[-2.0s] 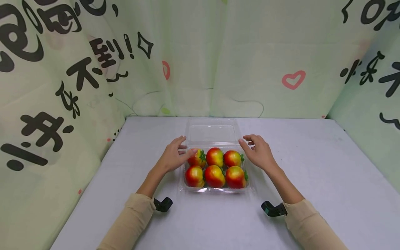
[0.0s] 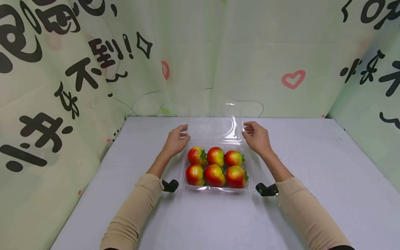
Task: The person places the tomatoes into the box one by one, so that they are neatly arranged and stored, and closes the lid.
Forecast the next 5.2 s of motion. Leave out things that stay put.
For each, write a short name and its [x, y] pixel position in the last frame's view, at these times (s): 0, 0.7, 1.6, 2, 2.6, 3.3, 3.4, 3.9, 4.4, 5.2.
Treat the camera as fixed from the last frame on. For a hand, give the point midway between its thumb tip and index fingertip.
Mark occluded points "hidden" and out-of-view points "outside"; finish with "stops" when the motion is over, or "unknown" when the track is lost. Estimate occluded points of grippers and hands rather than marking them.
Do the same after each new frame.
clear plastic clamshell box: [215, 156] [217, 154] [220, 150] [221, 147] [222, 147] [222, 149] stops
left hand: [195, 131] [197, 129] [197, 122] [197, 120] [196, 128] [194, 135] [194, 136] [195, 140] [194, 146] [194, 151]
right hand: [248, 128] [253, 127] [256, 123] [257, 123] [258, 128] [260, 139] [260, 139] [263, 141] [262, 149] [260, 158]

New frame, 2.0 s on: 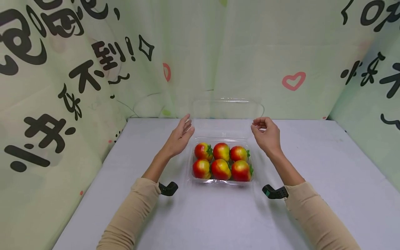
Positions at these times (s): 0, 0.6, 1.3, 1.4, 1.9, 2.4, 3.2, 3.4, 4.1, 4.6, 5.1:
left hand: [198, 122] [197, 129] [195, 136] [195, 137] [196, 141] [195, 147] [195, 153] [195, 154] [198, 167] [199, 170] unknown
right hand: [258, 124] [258, 129] [261, 140] [261, 141] [264, 142] [262, 150] [261, 159] [260, 162] [255, 174] [255, 174] unknown

